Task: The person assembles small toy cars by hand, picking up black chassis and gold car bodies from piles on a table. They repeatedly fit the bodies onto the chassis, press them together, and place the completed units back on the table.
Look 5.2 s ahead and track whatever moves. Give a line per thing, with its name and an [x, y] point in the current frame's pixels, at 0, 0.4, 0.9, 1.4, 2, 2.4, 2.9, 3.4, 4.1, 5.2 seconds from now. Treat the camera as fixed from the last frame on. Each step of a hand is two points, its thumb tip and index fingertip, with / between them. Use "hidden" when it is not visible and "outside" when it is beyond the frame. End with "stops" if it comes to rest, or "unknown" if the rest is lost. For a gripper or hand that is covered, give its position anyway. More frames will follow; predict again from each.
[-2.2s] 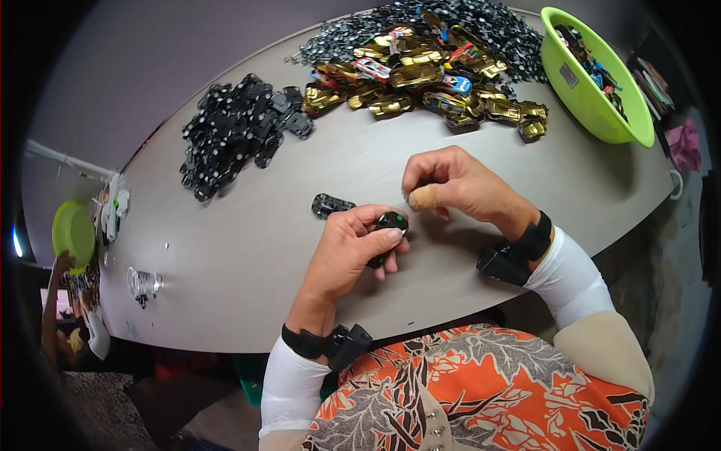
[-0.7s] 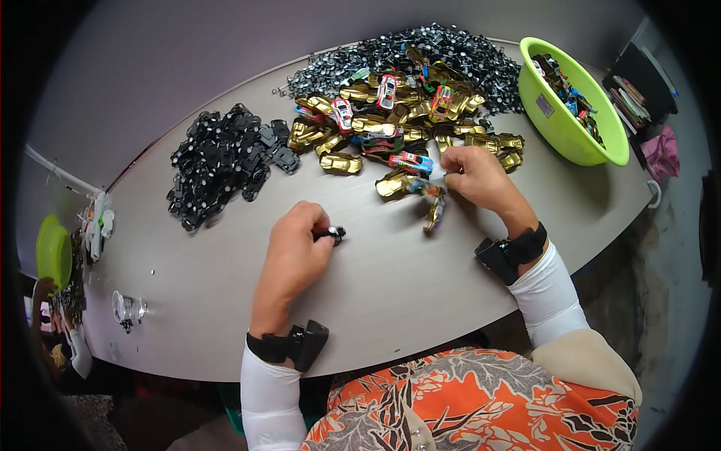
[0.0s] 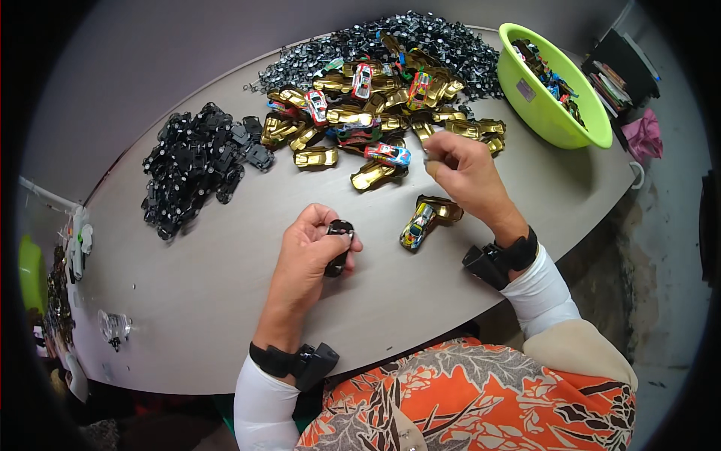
black toy car chassis: [338, 246] [335, 242] [331, 241] [344, 220] [340, 220] [348, 224] [353, 227] [364, 225] [360, 258] [355, 253]
gold car body with blue and yellow print: [418, 225] [417, 233] [369, 225] [370, 214] [381, 211] [377, 216] [359, 224] [369, 224] [373, 249] hidden
left hand: [348, 236]/[342, 222] [358, 234]/[357, 221] [343, 217]/[349, 210] [346, 227]/[346, 193] [334, 219]/[335, 187] [346, 227]/[343, 190] [362, 241]/[354, 197] [364, 237]/[362, 196] [370, 263]/[378, 238] [359, 257]/[373, 239]
right hand: [435, 166]/[426, 151] [435, 227]/[405, 209] [381, 236]/[357, 194] [374, 221]/[367, 191] [386, 218]/[383, 176] [378, 226]/[377, 192] [374, 242]/[358, 210] [373, 238]/[368, 216] [378, 244]/[384, 230] [393, 213]/[382, 205]

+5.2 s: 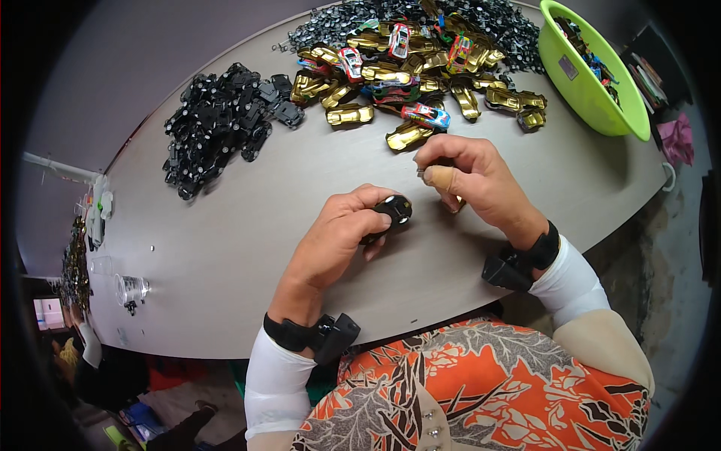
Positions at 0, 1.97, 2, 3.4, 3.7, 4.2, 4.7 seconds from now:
black toy car chassis: [386, 216] [272, 373] [276, 372] hidden hidden hidden hidden
gold car body with red and purple print: [455, 202] [458, 203] [456, 206] [409, 191] [395, 194] stops
black toy car chassis: hidden hidden hidden [343, 187] [343, 187] [339, 179] [331, 171]
left hand: [389, 221]/[405, 203] [280, 380]/[268, 370] [279, 381]/[263, 372] [274, 135]/[268, 125] [331, 177]/[328, 165] [348, 192]/[327, 184] [337, 185]/[331, 170]
right hand: [429, 176]/[418, 167] [474, 195]/[472, 193] [471, 200]/[469, 198] [430, 197]/[425, 193] [432, 176]/[434, 174] [418, 170]/[419, 170] [401, 195]/[400, 169]

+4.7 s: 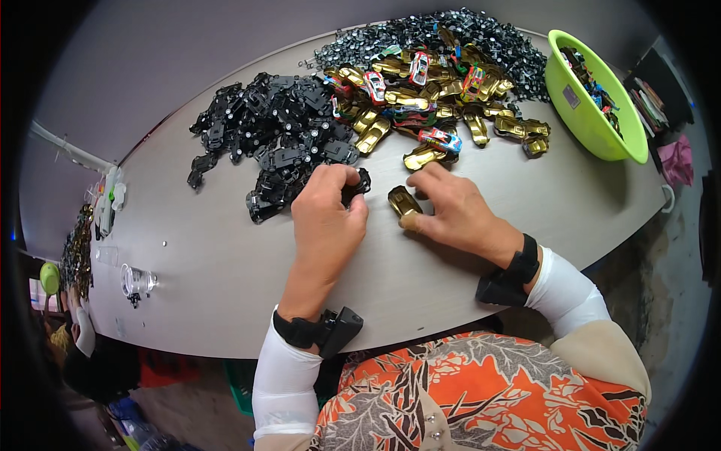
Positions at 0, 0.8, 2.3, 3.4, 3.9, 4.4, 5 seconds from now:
gold car body with red and purple print: [407, 206] [432, 211] [428, 189] [409, 201] [415, 204] [413, 205] [422, 202]
black toy car chassis: [355, 184] hidden [405, 193] [399, 206] [404, 209] [407, 208] [413, 210]
left hand: [358, 198]/[354, 183] [421, 209]/[427, 186] [410, 204]/[403, 161] [408, 216]/[402, 178] [413, 219]/[410, 180] [416, 213]/[419, 183] [411, 209]/[415, 185]
right hand: [415, 210]/[415, 187] [436, 185]/[428, 193] [437, 199]/[425, 165] [419, 223]/[407, 186] [422, 225]/[414, 193] [422, 224]/[418, 197] [426, 218]/[427, 198]

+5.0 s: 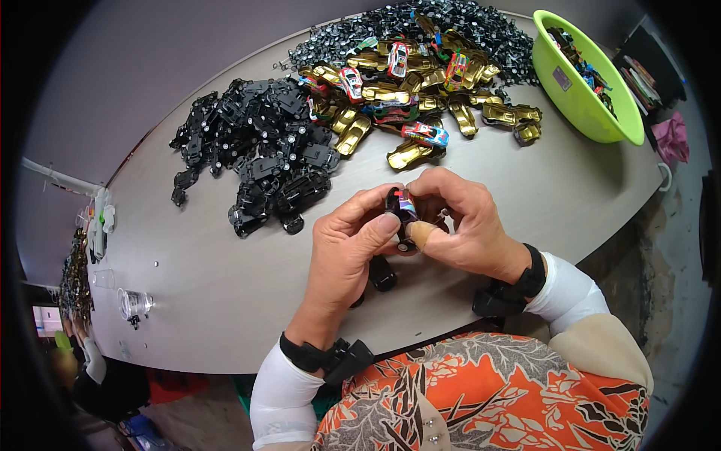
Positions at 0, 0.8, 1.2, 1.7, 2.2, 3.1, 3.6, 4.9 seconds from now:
gold car body with red and purple print: [407, 207] [411, 202] [401, 213] [403, 214] [391, 221] [393, 223] hidden hidden
black toy car chassis: [398, 216] [394, 217] [397, 223] [397, 218] [388, 231] [390, 232] [383, 222] [410, 231]
left hand: [395, 216]/[399, 187] [390, 217]/[392, 185] [397, 222]/[397, 190] [399, 227]/[398, 186] [402, 245]/[402, 218] [397, 245]/[403, 224] [396, 221]/[387, 198] [399, 233]/[407, 218]
right hand: [413, 223]/[413, 202] [416, 222]/[409, 188] [411, 229]/[401, 204] [415, 221]/[413, 200] [435, 229]/[426, 225] [423, 233]/[414, 227] [427, 239]/[410, 229] [426, 225]/[425, 220]

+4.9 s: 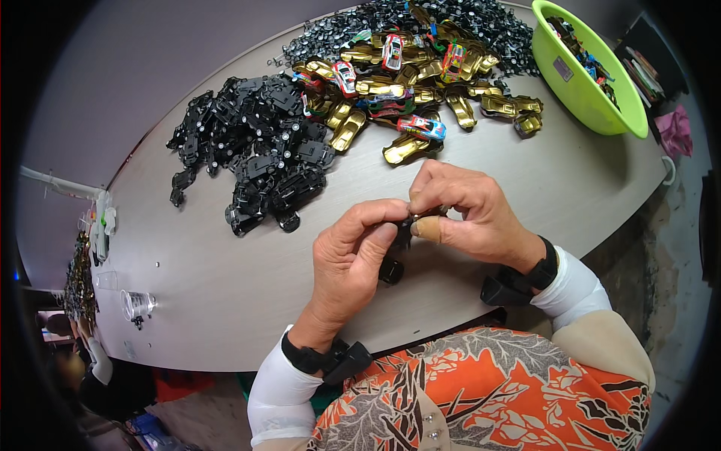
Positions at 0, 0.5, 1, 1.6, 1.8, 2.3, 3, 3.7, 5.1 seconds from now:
gold car body with red and purple print: hidden hidden [388, 277] [393, 217] [397, 221] hidden hidden hidden [288, 383]
black toy car chassis: [403, 229] [401, 334] [386, 272] [387, 212] [387, 223] [380, 227] [384, 231] [375, 237] [288, 386]
left hand: [393, 231]/[401, 215] [302, 303]/[308, 281] [391, 289]/[387, 264] [404, 233]/[393, 210] [411, 242]/[382, 216] [400, 229]/[394, 194] [401, 233]/[397, 219] [385, 224]/[382, 219] [294, 388]/[287, 369]
right hand: [421, 223]/[420, 217] [427, 189]/[425, 178] [425, 203]/[420, 197] [417, 219]/[405, 200] [416, 223]/[409, 214] [423, 218]/[421, 217] [419, 226]/[417, 222] [417, 219]/[410, 211] [408, 229]/[396, 219]

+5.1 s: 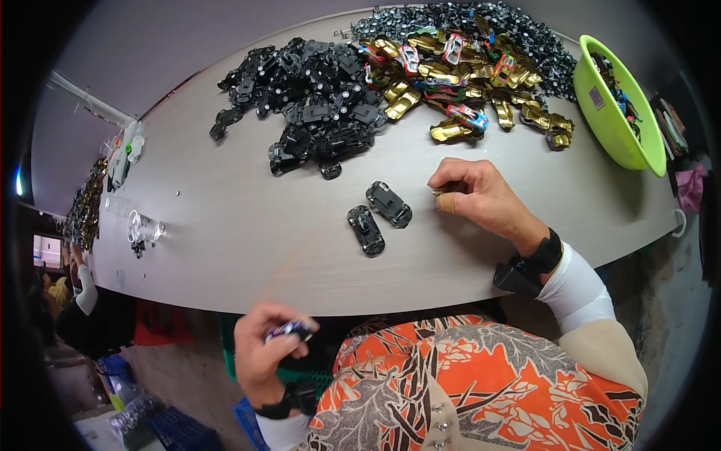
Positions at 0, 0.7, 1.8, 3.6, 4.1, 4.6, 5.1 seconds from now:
black toy car chassis: [389, 204] [402, 216] [401, 168] [408, 169] [406, 170] [417, 174] [424, 175]
gold car body with blue print: [453, 131] [443, 139] [425, 169] [439, 166] [437, 162] [424, 171] [432, 171]
left hand: [293, 337]/[290, 317] [382, 214]/[402, 199] [399, 164]/[399, 156] [408, 174]/[411, 145] [411, 180]/[407, 149] [422, 187]/[420, 156] [433, 193]/[438, 162]
right hand: [441, 200]/[432, 190] [457, 141]/[452, 141] [431, 179]/[431, 163] [443, 175]/[442, 137] [437, 179]/[441, 138] [428, 187]/[429, 153] [430, 183]/[434, 166]

